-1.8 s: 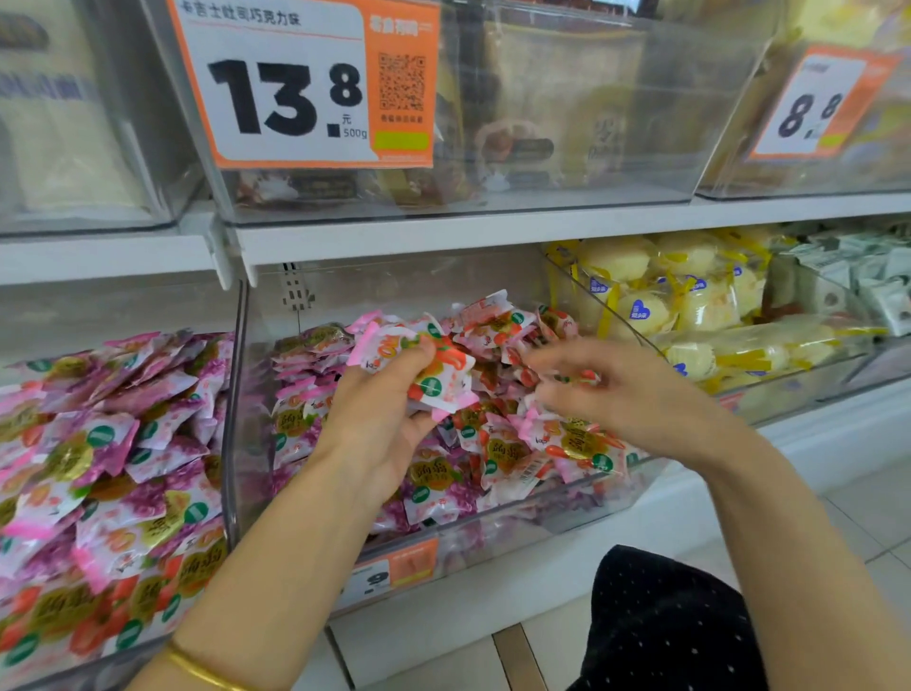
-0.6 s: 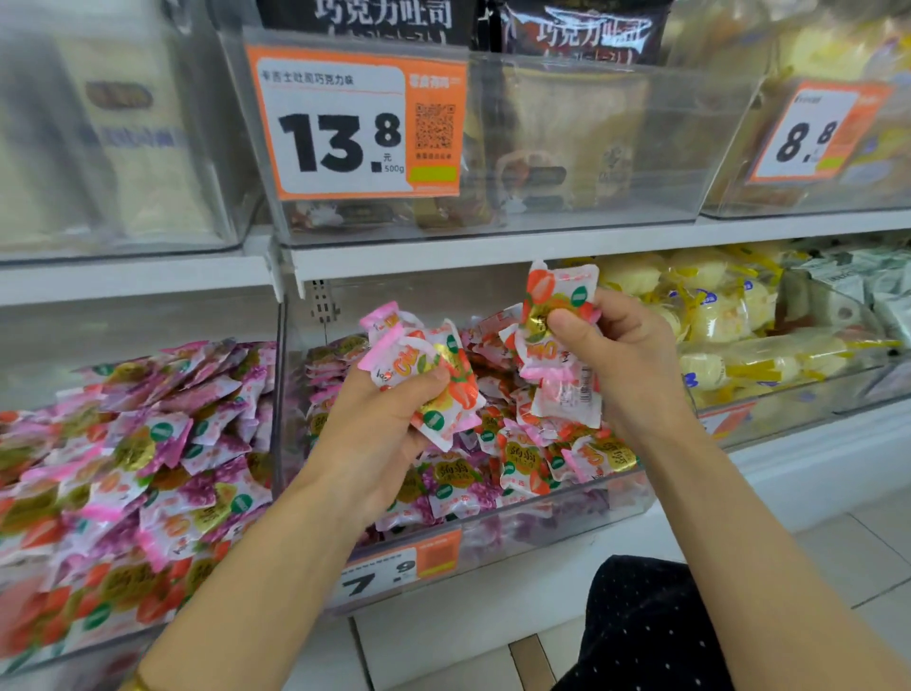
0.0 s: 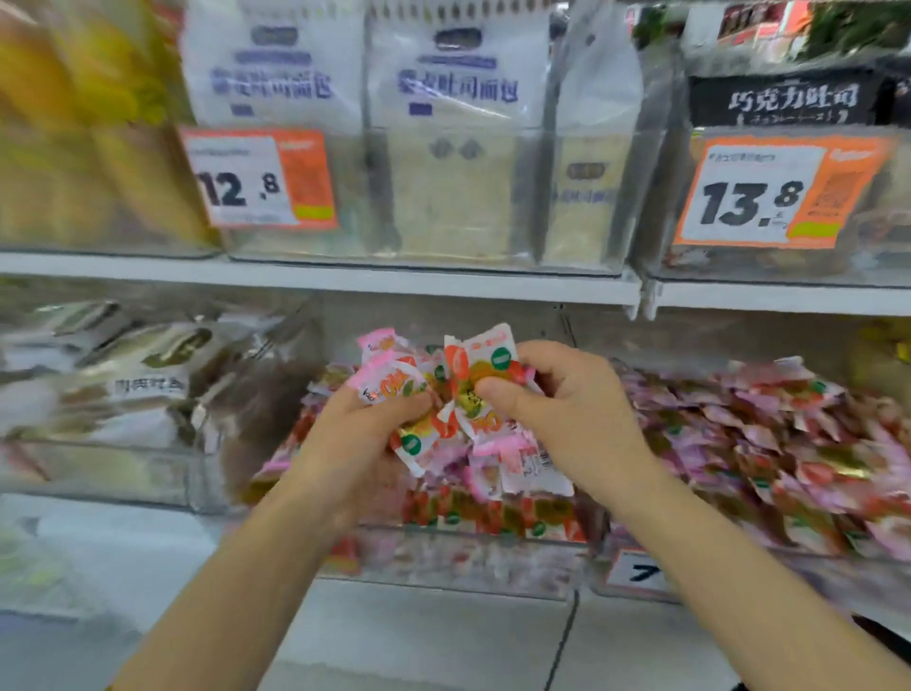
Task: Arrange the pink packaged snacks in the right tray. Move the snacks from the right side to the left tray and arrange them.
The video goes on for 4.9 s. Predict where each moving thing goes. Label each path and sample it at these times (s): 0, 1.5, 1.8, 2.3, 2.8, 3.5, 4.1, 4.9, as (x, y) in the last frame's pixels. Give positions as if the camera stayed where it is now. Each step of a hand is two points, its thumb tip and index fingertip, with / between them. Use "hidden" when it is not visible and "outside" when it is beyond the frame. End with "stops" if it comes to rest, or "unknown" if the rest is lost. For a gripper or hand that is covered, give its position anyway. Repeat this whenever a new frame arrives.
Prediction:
bunch of red and white jelly packets: (403, 399) (260, 414) (259, 412) (276, 406) (270, 404) (292, 400) (345, 375) (377, 374)
small bunch of red and pink jelly packets: (498, 406) (341, 369) (330, 375) hidden hidden hidden hidden hidden
left hand: (431, 406)/(441, 387) (305, 411)/(310, 404) (308, 411)/(314, 402) (331, 406)/(318, 387) (300, 399)/(311, 395) (328, 404)/(322, 388) (324, 393)/(306, 381) (350, 390)/(344, 375)
right hand: (471, 382)/(471, 375) (335, 325)/(352, 324) (324, 375)/(329, 373) (293, 397)/(311, 402) (335, 334)/(362, 342) (317, 352)/(323, 365) (374, 356)/(378, 345) (432, 361)/(428, 325)

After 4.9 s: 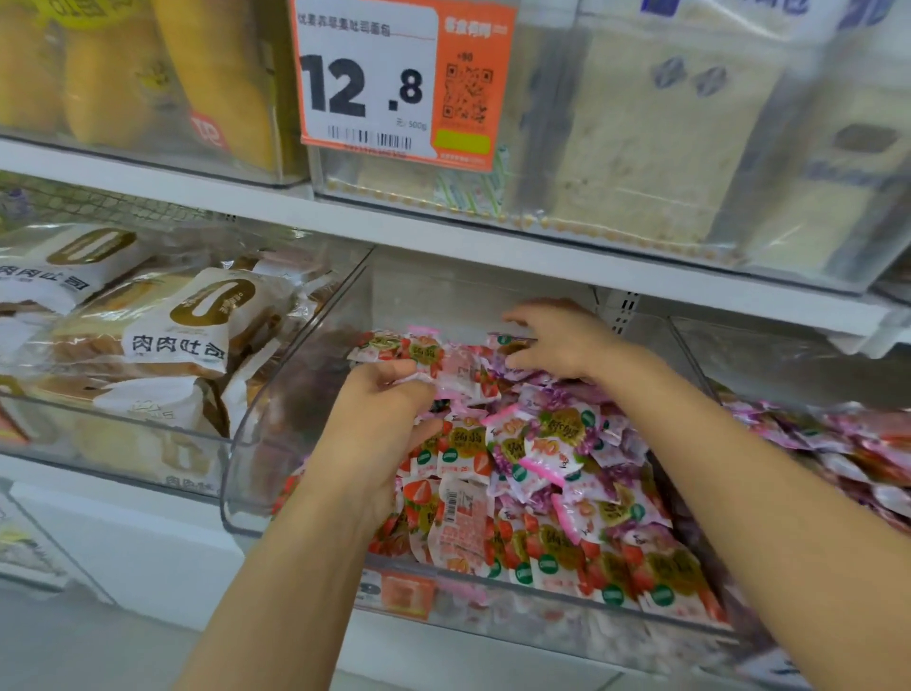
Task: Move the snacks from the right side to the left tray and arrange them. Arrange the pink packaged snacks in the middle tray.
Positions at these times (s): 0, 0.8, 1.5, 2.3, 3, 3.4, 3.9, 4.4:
bunch of purple and pink jelly packets: hidden (564, 333) (439, 380) (466, 415) (519, 394) (831, 469) outside (784, 388)
small bunch of purple and pink jelly packets: hidden hidden (540, 379) (567, 424) (647, 392) outside outside (890, 437)
left hand: (431, 385)/(420, 364) (494, 374)/(515, 396) (452, 364)/(457, 358) (485, 400)/(469, 391) (554, 394)/(515, 347) (886, 484)/(845, 434) outside (827, 369)/(780, 333)
right hand: (508, 356)/(503, 311) (571, 329)/(556, 319) (519, 393)/(512, 349) (541, 436)/(552, 396) (623, 387)/(650, 346) outside outside (857, 406)/(862, 394)

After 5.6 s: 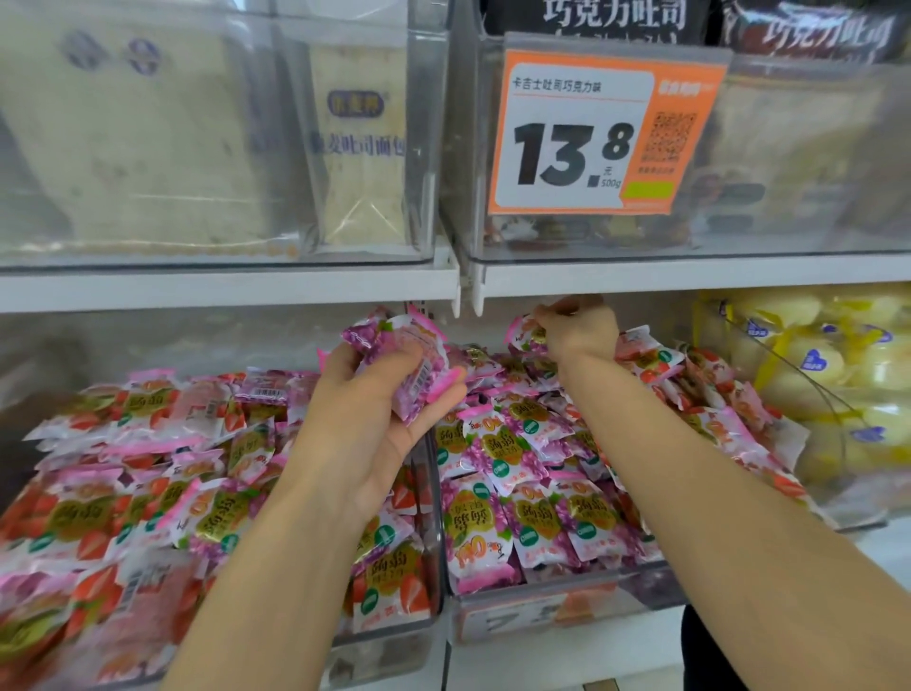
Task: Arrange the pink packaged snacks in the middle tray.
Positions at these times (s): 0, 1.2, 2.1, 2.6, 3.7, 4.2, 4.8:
bunch of purple and pink jelly packets: (406, 359) (425, 364) (548, 387) (476, 388) (499, 394) stops
small bunch of purple and pink jelly packets: (530, 339) (507, 359) hidden hidden hidden hidden hidden
left hand: (427, 345)/(408, 320) (436, 360)/(441, 336) (504, 381)/(544, 371) (418, 371)/(437, 328) (438, 372)/(461, 339) (449, 372)/(474, 341) (454, 374)/(478, 343)
right hand: (538, 301)/(546, 312) (514, 312)/(521, 328) (540, 377)/(512, 367) (465, 381)/(478, 374) (579, 358)/(594, 342) (582, 354)/(590, 335) (500, 513)/(470, 497)

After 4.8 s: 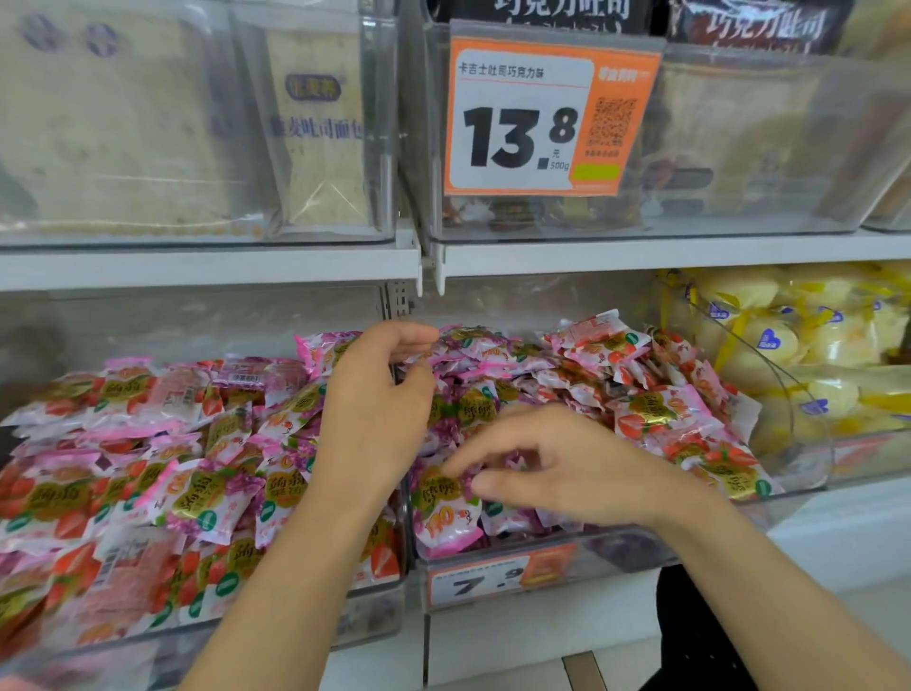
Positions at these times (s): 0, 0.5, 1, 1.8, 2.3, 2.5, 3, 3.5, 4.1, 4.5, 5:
bunch of strawberry jelly packets: hidden hidden hidden hidden hidden (562, 349) (611, 333) (584, 397) (556, 362) (548, 389) (177, 479)
strawberry jelly packet: hidden hidden hidden hidden hidden hidden hidden hidden (630, 389) (609, 369) (289, 426)
left hand: (422, 353)/(445, 323) (422, 352)/(443, 325) (501, 368)/(524, 343) (516, 374)/(524, 347) (513, 372)/(522, 339) (513, 372)/(522, 339) (527, 333)/(523, 333) (582, 331)/(546, 344) (567, 369)/(554, 332) (567, 403)/(562, 346) (210, 490)/(228, 429)
right hand: (465, 482)/(438, 469) (472, 340)/(456, 336) (577, 351)/(573, 323) (535, 390)/(542, 329) (555, 359)/(553, 330) (554, 338)/(564, 326) (636, 327)/(628, 303) (605, 420)/(588, 381) (632, 406)/(612, 389) (607, 322)/(583, 324) (276, 395)/(290, 386)

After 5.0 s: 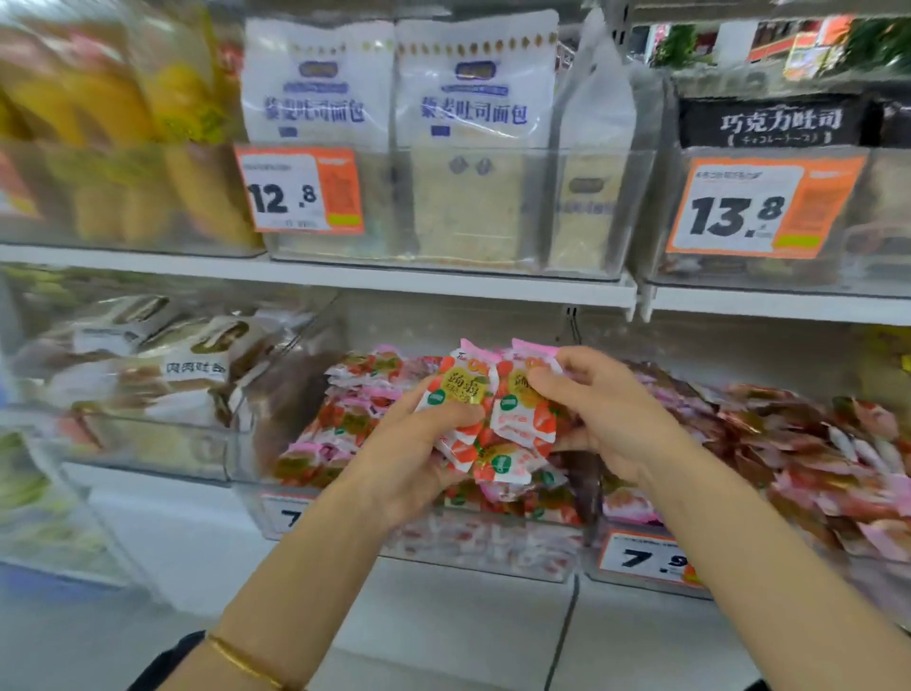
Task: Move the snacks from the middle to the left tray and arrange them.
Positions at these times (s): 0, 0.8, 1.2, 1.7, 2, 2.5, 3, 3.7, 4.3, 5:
bunch of strawberry jelly packets: (467, 410) (313, 404) (308, 403) (324, 399) (326, 392) (327, 388) (303, 383) (263, 374) (293, 377) (331, 426)
strawberry jelly packet: (525, 396) (399, 370) (360, 365) hidden hidden hidden hidden hidden hidden hidden
strawberry jelly packet: hidden hidden hidden (365, 390) (374, 382) (356, 369) (360, 351) (391, 402) hidden hidden
left hand: (487, 420)/(495, 388) (324, 398)/(331, 380) (321, 395)/(328, 376) (325, 392)/(340, 362) (329, 389)/(343, 366) (329, 385)/(347, 369) (310, 382)/(327, 359) (271, 368)/(273, 336) (301, 373)/(311, 352) (310, 401)/(311, 401)
right hand: (525, 372)/(525, 371) (384, 350)/(390, 347) (354, 365)/(353, 351) (344, 368)/(341, 377) (370, 375)/(365, 360) (359, 357)/(363, 347) (347, 346)/(357, 340) (369, 395)/(380, 379) (314, 404)/(322, 396) (339, 414)/(342, 410)

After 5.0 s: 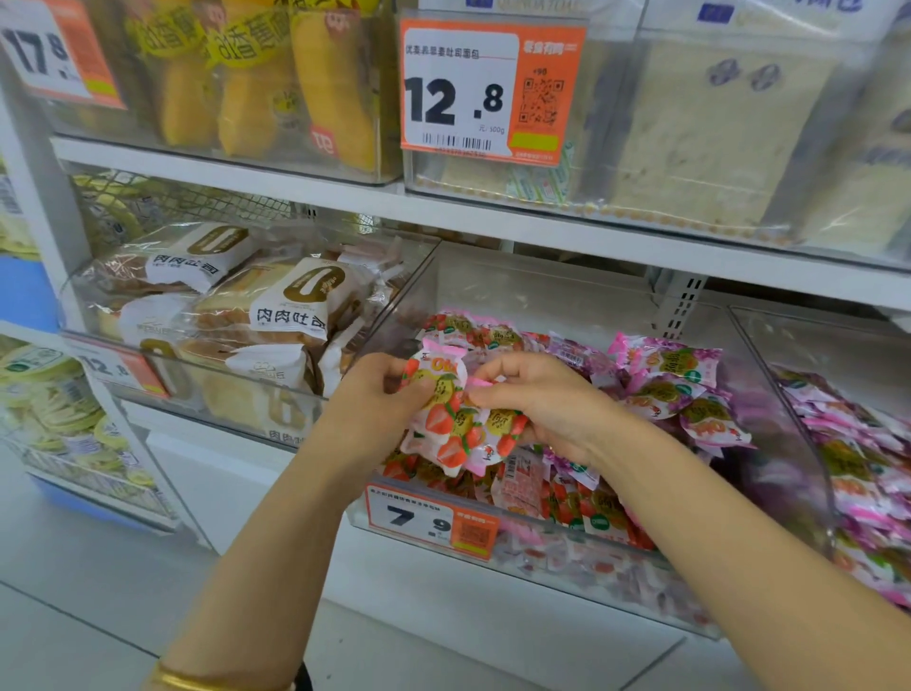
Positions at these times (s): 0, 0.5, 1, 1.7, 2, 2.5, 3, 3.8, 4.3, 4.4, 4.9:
bunch of strawberry jelly packets: (448, 409) (448, 442) (476, 458) (504, 454) hidden hidden hidden hidden hidden hidden hidden
purple and white jelly packet: hidden hidden hidden (579, 448) (573, 439) (596, 373) (528, 414) (528, 422) (541, 398) (533, 394) (532, 399)
pink and white jelly packet: hidden hidden hidden hidden hidden hidden hidden (604, 363) (543, 383) (534, 381) (533, 391)
left hand: (426, 375)/(426, 375) (396, 423)/(416, 397) (460, 455)/(471, 441) (525, 422)/(519, 395) (548, 465)/(530, 425) (549, 335)/(569, 367) (523, 388)/(502, 379) (535, 392)/(504, 379) (536, 363)/(552, 368) (530, 361)/(540, 363) (533, 362)/(543, 363)
right hand: (459, 395)/(461, 390) (449, 440)/(472, 409) (478, 449)/(482, 409) (600, 371)/(579, 367) (550, 442)/(574, 408) (572, 357)/(582, 353) (557, 466)/(560, 397) (615, 369)/(638, 380) (621, 385)/(574, 343) (639, 373)/(594, 341) (603, 434)/(566, 378)

